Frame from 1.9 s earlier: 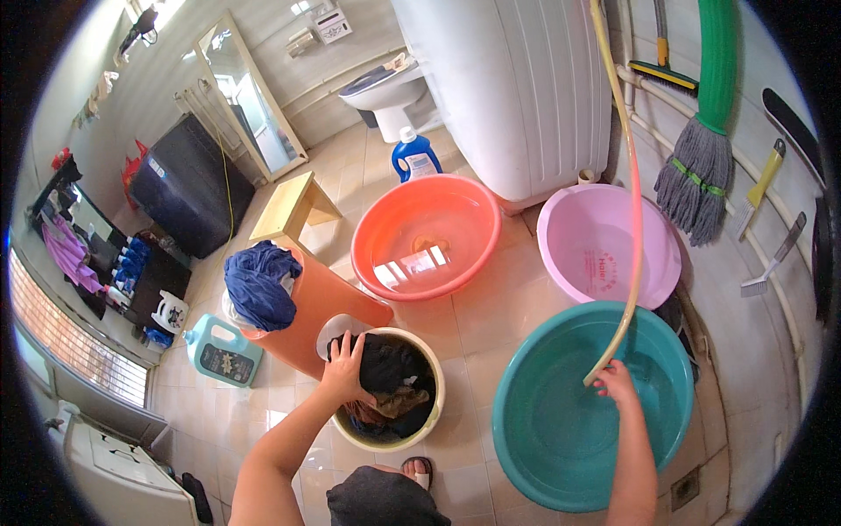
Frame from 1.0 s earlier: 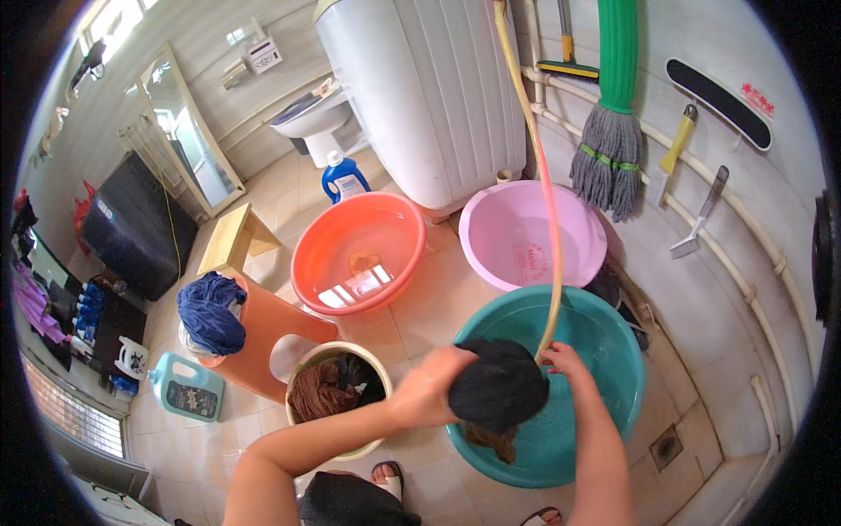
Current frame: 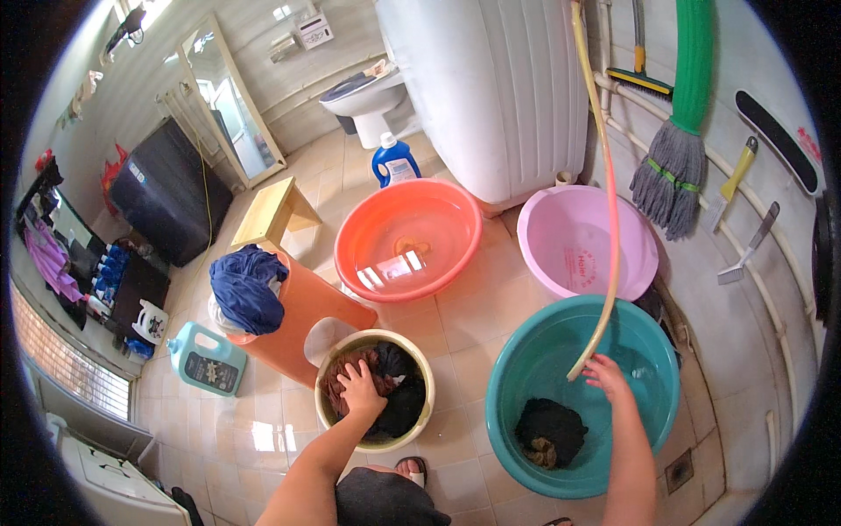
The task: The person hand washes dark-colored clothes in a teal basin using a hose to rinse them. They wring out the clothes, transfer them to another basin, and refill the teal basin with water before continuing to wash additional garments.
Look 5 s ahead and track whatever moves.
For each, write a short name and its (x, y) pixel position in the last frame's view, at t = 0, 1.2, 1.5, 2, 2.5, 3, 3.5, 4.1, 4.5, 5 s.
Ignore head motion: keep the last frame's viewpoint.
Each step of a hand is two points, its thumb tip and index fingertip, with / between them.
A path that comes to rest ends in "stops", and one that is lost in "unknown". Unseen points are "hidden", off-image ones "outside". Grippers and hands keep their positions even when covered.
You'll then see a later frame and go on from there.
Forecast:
brown and black clothes bundle: (368, 388) (607, 354) (605, 416) (576, 408) (575, 406) (575, 404) (574, 408) (548, 428) stops
dark navy garment: (392, 362) (392, 362) (392, 362) (392, 362) (388, 383) (387, 382) (386, 386) (556, 400) (629, 385) (610, 431)
black floral garment: hidden hidden (358, 388) (358, 388) (353, 380) (350, 382) (365, 349) (710, 284) (667, 315) (494, 394)
left hand: (384, 400)/(359, 361) (481, 334)/(483, 310) (573, 415)/(582, 384) (377, 380)/(348, 353) (395, 418)/(372, 370) (373, 402)/(369, 373) (362, 380)/(350, 350) (595, 375)/(581, 262) (646, 355)/(642, 305) (427, 370)/(432, 347)
right hand: (587, 361)/(587, 357) (588, 364)/(589, 361) (609, 381)/(601, 386) (609, 399)/(620, 382) (614, 396)/(625, 379) (614, 398)/(628, 378) (613, 393)/(626, 376) (625, 366)/(630, 354) (685, 339)/(655, 333) (636, 393)/(635, 383)

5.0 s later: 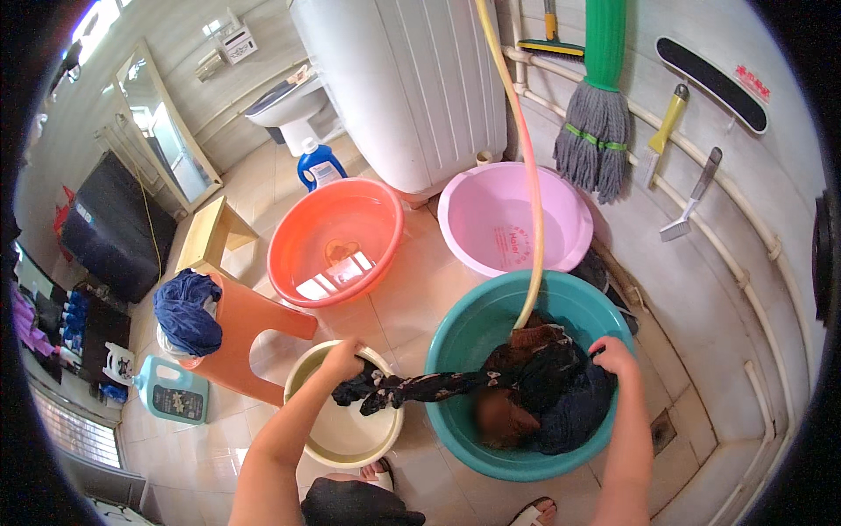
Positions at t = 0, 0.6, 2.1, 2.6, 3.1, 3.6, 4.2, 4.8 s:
yellow and pink hose: (530, 160) (530, 160) (527, 174) (471, 182) (465, 177) (463, 178) (440, 179) (432, 196)
cream and olive basin: (344, 405) (344, 405) (365, 408) (377, 394) (331, 377) (335, 369) (363, 385) (360, 380)
black floral garment: (440, 384) (402, 379) (449, 408) stops
left hand: (371, 368)/(373, 345) (351, 361)/(352, 360) (321, 427)/(297, 413) (326, 418)/(313, 404) (336, 417)/(330, 420) (339, 413)/(333, 417) (355, 397)/(352, 398) (333, 393)/(333, 399)
right hand: (594, 363)/(592, 353) (470, 393)/(474, 379) (523, 307)/(530, 320) (476, 312)/(477, 329) (456, 315)/(456, 330) (450, 308)/(448, 324) (424, 312)/(421, 330) (423, 318)/(428, 338)

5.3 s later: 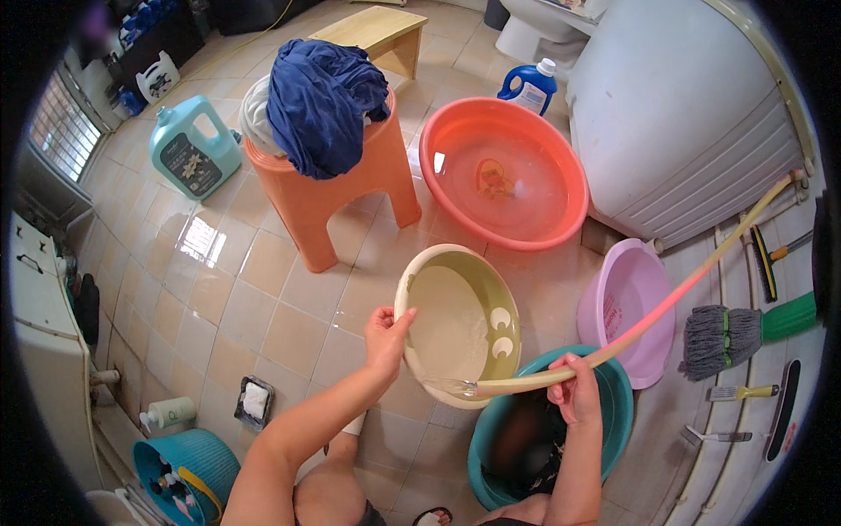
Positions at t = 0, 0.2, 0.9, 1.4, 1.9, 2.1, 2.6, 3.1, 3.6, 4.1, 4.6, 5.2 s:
yellow and pink hose: (675, 296) (674, 295) (685, 296) (698, 307) (689, 306) (679, 307) (671, 296) (676, 310) stops
cream and olive basin: (457, 326) (447, 326) (416, 325) (410, 339) (432, 350) (435, 350) (437, 349) (436, 349) (432, 338) (447, 353) (429, 319) (412, 296)
left hand: (412, 309)/(401, 310) (390, 303)/(383, 308) (341, 298)/(341, 307) (336, 309)/(339, 315) (370, 321)/(370, 326) (379, 321)/(376, 325) (385, 327)/(378, 322) (381, 335)/(378, 327) (398, 377)/(392, 373) (388, 424)/(382, 424) (372, 387)/(368, 394) (358, 344)/(356, 346)
right hand: (573, 354)/(555, 368) (573, 357)/(556, 373) (578, 354)/(564, 367) (580, 345)/(568, 349) (589, 337)/(569, 335) (589, 339)/(568, 338) (575, 346)/(555, 356) (581, 341)/(562, 348) (588, 347)/(570, 357) (586, 350)/(570, 359) (586, 352)/(571, 361) (589, 353)/(575, 364)

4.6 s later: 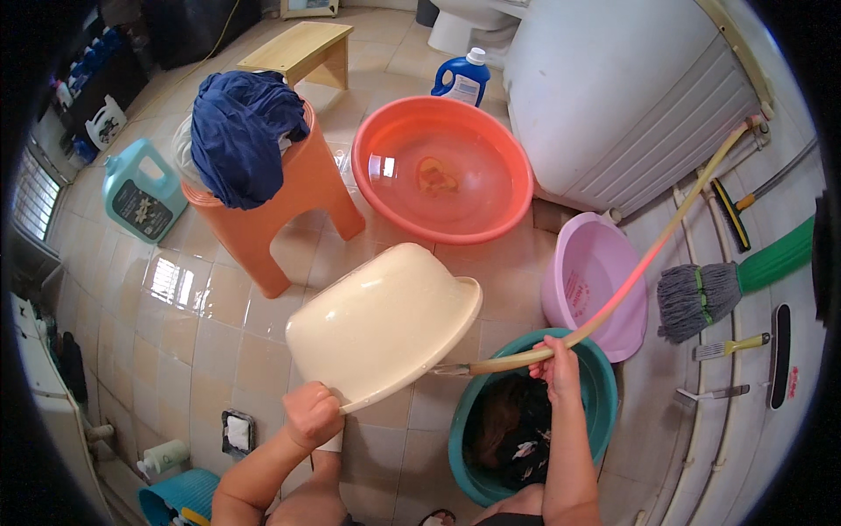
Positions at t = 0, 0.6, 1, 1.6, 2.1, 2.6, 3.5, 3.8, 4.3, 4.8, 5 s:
cream and olive basin: (381, 329) (362, 308) (361, 321) (378, 316) (388, 314) stops
brown and black clothes bundle: (494, 423) (494, 423) (494, 423) (494, 423) (494, 423) (494, 423) (499, 434) (503, 436) (498, 435) (509, 453) (532, 463)
black floral garment: (530, 441) (530, 441) (530, 441) (530, 441) (530, 441) (564, 413) (575, 421) (563, 419) (553, 421) (563, 418) (575, 424)
left hand: (333, 404)/(328, 411) (312, 364)/(310, 366) (303, 344)/(295, 334) (316, 333)/(298, 314) (389, 351)/(388, 324) (515, 394)/(529, 382) (478, 457)/(492, 437) (481, 470)/(501, 451) (503, 446)/(485, 395) (515, 436)/(500, 409) (538, 454)/(523, 425)
right hand: (550, 336)/(536, 348) (554, 337)/(541, 350) (562, 346)/(566, 349) (557, 363)/(594, 347) (548, 374)/(582, 362) (557, 415)/(574, 400) (588, 460)/(587, 445) (551, 455)/(558, 435) (532, 416)/(563, 388) (569, 415)/(586, 404) (586, 414)/(605, 402)

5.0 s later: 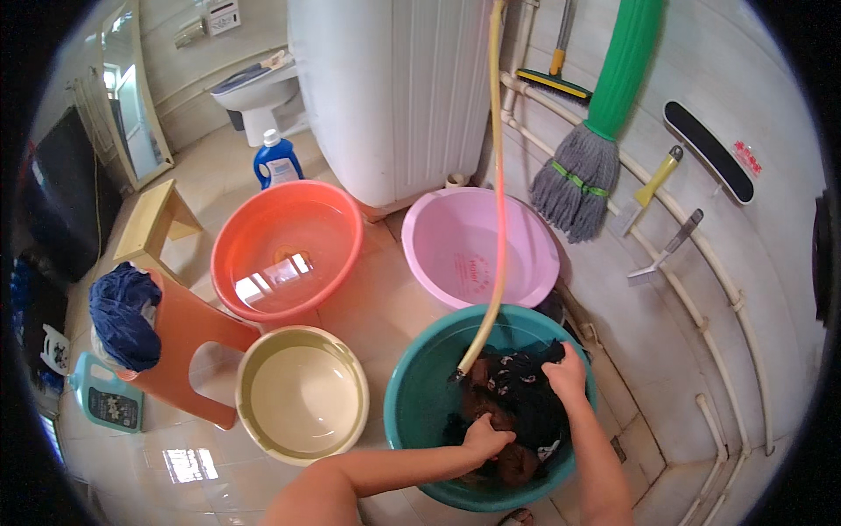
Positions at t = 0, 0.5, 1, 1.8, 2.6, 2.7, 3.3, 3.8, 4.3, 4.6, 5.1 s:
yellow and pink hose: (499, 187) (499, 187) (499, 187) (499, 187) (499, 187) (499, 187) (504, 197) (491, 202) (502, 201) stops
brown and black clothes bundle: (506, 450) (536, 412) (518, 438) stops
black floral garment: (528, 388) (534, 361) (531, 374) (575, 399) (482, 392) (483, 392) (452, 403) (452, 403) (463, 404) (467, 405) (472, 392)
left hand: (517, 434)/(491, 416) (567, 449)/(552, 416) (465, 451)/(466, 443) (432, 451)/(438, 441) (412, 410)/(412, 357) (411, 407)/(413, 354) (403, 381)/(416, 334) (405, 372)/(419, 329) (443, 426)/(450, 393) (441, 421)/(447, 407) (455, 395)/(464, 379)
right hand: (546, 367)/(563, 342) (526, 389)/(528, 361) (504, 376)/(507, 369) (709, 408)/(727, 351) (459, 444)/(451, 414) (456, 443)/(451, 416) (473, 369)/(483, 380) (500, 355)/(499, 361) (477, 406)/(490, 391) (503, 449)/(499, 436) (493, 428)/(509, 415)

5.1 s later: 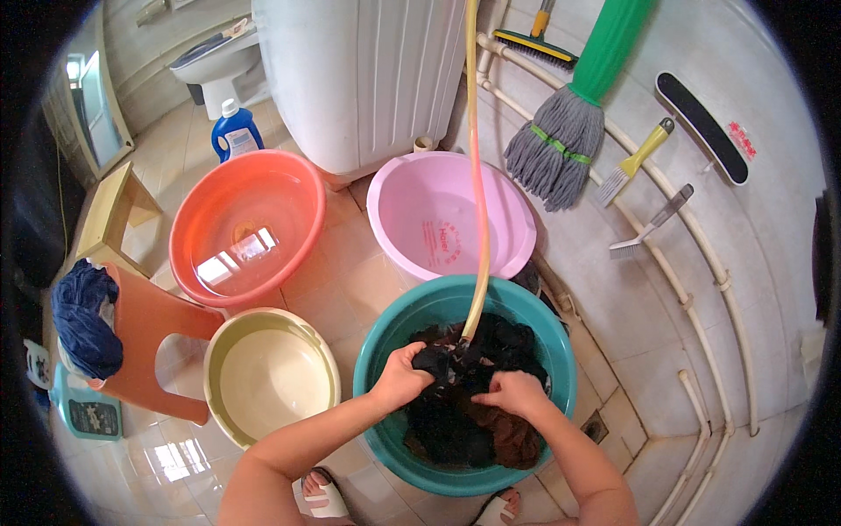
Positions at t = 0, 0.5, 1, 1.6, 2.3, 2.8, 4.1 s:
black floral garment: (449, 372) (432, 379) (439, 385) (453, 389) (481, 370) (458, 379) (450, 380)
left hand: (432, 377)/(440, 358) (415, 369)/(406, 353) (430, 344)/(427, 356) (446, 369)/(447, 381) (411, 371)/(411, 353) (434, 368)/(430, 375) (436, 397)/(427, 351)
right hand: (474, 408)/(489, 393) (453, 388)/(465, 369) (436, 383)/(438, 362) (461, 360)/(468, 368) (531, 346)/(534, 341) (464, 394)/(468, 362) (457, 386)/(469, 354)

